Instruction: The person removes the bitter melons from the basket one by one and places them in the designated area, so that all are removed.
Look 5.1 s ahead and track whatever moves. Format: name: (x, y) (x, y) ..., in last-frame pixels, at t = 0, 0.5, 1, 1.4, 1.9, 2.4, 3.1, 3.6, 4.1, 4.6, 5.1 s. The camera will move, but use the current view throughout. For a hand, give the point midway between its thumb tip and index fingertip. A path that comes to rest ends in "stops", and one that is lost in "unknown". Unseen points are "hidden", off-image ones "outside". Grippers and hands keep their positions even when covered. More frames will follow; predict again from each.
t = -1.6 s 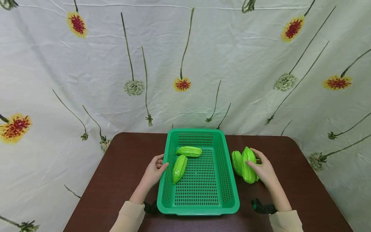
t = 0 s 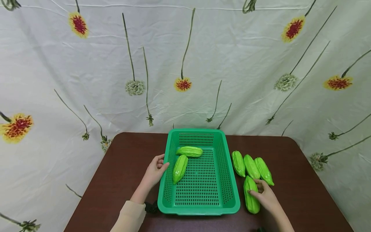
right hand: (243, 184) (242, 185) (239, 186) (240, 185) (242, 176) (232, 156) (208, 146) (192, 146) (183, 148) (177, 155) (176, 160)

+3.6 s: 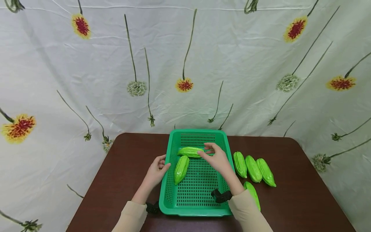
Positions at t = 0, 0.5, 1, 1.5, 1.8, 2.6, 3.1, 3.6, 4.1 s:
green bitter melon: (181, 169) (181, 169) (181, 169) (181, 169) (181, 169) (182, 168) (186, 164) (193, 155) (204, 148)
right hand: (194, 147) (185, 149) (178, 156) (178, 160) (179, 160) (178, 161) (180, 159) (187, 150) (197, 144)

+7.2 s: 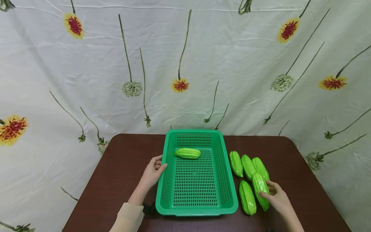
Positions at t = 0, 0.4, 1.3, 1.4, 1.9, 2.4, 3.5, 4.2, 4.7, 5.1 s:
green bitter melon: (261, 191) (260, 194) (258, 199) stops
right hand: (254, 184) (252, 187) (251, 191) (251, 191) (254, 188) (253, 172) (209, 143) (191, 142) (186, 147) (185, 150)

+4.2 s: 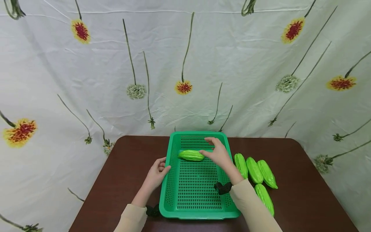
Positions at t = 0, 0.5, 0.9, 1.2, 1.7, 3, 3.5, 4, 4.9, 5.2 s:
green bitter melon: (191, 155) (191, 155) (191, 155) (191, 155) (191, 155) (192, 155) (193, 152) (200, 149) (228, 148) (247, 156)
right hand: (195, 144) (190, 149) (189, 152) (190, 154) (188, 154) (189, 155) (191, 152) (198, 151) (227, 151) (244, 159)

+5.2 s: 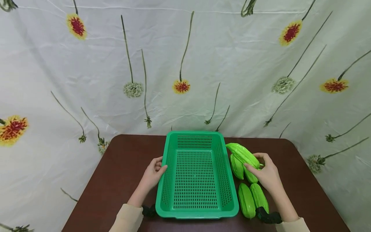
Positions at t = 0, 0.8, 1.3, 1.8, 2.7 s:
green bitter melon: (243, 156) (275, 191) (279, 202) (275, 206) (273, 206)
right hand: (241, 159) (272, 194) (276, 209) (272, 212) (273, 206)

